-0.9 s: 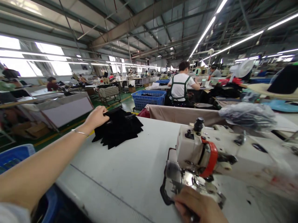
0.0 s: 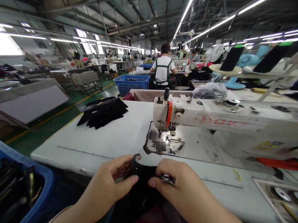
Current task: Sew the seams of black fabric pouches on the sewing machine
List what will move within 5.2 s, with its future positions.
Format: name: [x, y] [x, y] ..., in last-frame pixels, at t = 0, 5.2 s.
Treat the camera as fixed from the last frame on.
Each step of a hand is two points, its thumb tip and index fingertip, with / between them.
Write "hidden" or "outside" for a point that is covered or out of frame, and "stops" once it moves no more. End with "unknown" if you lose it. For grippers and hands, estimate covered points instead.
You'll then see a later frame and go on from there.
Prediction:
black fabric pouch: [142, 189] [147, 142]
left hand: [138, 178]/[141, 162] [154, 139]/[162, 140]

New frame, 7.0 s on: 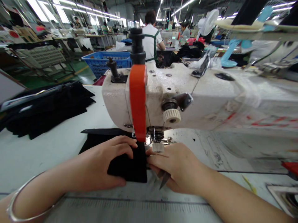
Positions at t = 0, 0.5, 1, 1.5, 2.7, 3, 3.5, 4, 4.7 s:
black fabric pouch: [119, 156] [117, 156] [114, 156] [113, 156] [111, 154] [112, 153] [111, 147] stops
metal thread snips: [164, 179] [161, 178] [154, 177] [156, 156] [171, 161] [161, 170] [154, 186] [165, 193] [161, 190]
left hand: [119, 176]/[131, 161] [121, 162]/[136, 154] [122, 164]/[141, 147] [125, 167]/[144, 149] [123, 161]/[142, 148] [123, 156]/[142, 146] [130, 158]/[142, 151] [132, 165]/[145, 169] [136, 169]/[142, 170]
right hand: [157, 169]/[148, 167] [159, 169]/[145, 161] [157, 168]/[147, 160] [157, 148]/[154, 146] [170, 157]/[161, 153] [161, 162]/[148, 159] [153, 180]/[140, 173] [164, 181]/[146, 179] [164, 178]/[143, 174]

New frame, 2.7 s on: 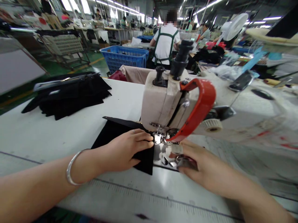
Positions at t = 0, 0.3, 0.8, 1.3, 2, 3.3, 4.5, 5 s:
black fabric pouch: [125, 146] [127, 144] [125, 139] [128, 138] [128, 138] [128, 132] [129, 118] [118, 165]
metal thread snips: [181, 162] [170, 169] [161, 182] [172, 191] [169, 187] [166, 180] [162, 166] [157, 171]
left hand: [135, 154]/[154, 145] [136, 149]/[155, 143] [141, 152]/[153, 149] [144, 159]/[154, 165] [149, 164]/[153, 166] [147, 158]/[152, 159] [148, 133]/[153, 136] [136, 145]/[154, 142]
right hand: [180, 159]/[172, 154] [171, 162]/[159, 156] [161, 177]/[149, 167] [172, 179]/[156, 174] [172, 177]/[154, 169] [168, 175]/[151, 160] [163, 157]/[154, 146] [160, 169]/[147, 147]

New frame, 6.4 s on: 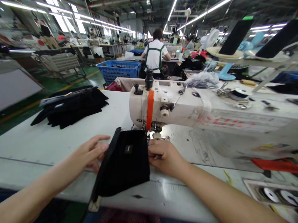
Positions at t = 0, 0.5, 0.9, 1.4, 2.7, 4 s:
black fabric pouch: [125, 162] [127, 162] [128, 165] [128, 166] [127, 165] [130, 133]
metal thread snips: [156, 157] [155, 191] outside outside hidden [150, 171]
right hand: [149, 158]/[146, 164] [145, 196]/[143, 201] [150, 204]/[144, 207] [152, 217]/[143, 213] [140, 199]/[141, 196] [148, 160]/[141, 157]

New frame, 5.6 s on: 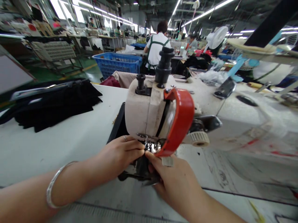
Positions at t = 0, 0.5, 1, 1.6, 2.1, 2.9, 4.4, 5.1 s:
black fabric pouch: [123, 131] [122, 127] [119, 124] [108, 169] [109, 169] [113, 169] [112, 135] [113, 130]
metal thread snips: [152, 180] [152, 179] [154, 180] [157, 196] [161, 192] [161, 202] [156, 176] [155, 167]
right hand: [159, 174]/[146, 159] [158, 170]/[146, 154] [157, 169]/[147, 154] [165, 186]/[144, 169] [164, 185]/[146, 171] [160, 190]/[145, 178] [159, 164]/[150, 161] [161, 160]/[149, 154]

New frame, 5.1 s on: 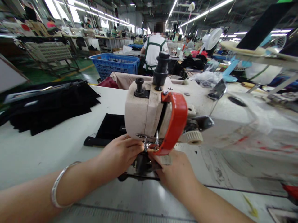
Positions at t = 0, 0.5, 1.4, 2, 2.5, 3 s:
black fabric pouch: [112, 131] [111, 131] [110, 131] [112, 132] [109, 139] hidden
metal thread snips: [155, 167] [155, 163] [154, 162] [155, 165] [158, 173] outside
left hand: [139, 148]/[145, 151] [139, 146]/[143, 151] [139, 146]/[146, 149] [140, 147]/[145, 152] [130, 192]/[135, 164] unknown
right hand: [160, 160]/[149, 154] [157, 157]/[151, 153] [158, 157]/[154, 157] [158, 159]/[151, 156] [159, 165]/[150, 160] outside

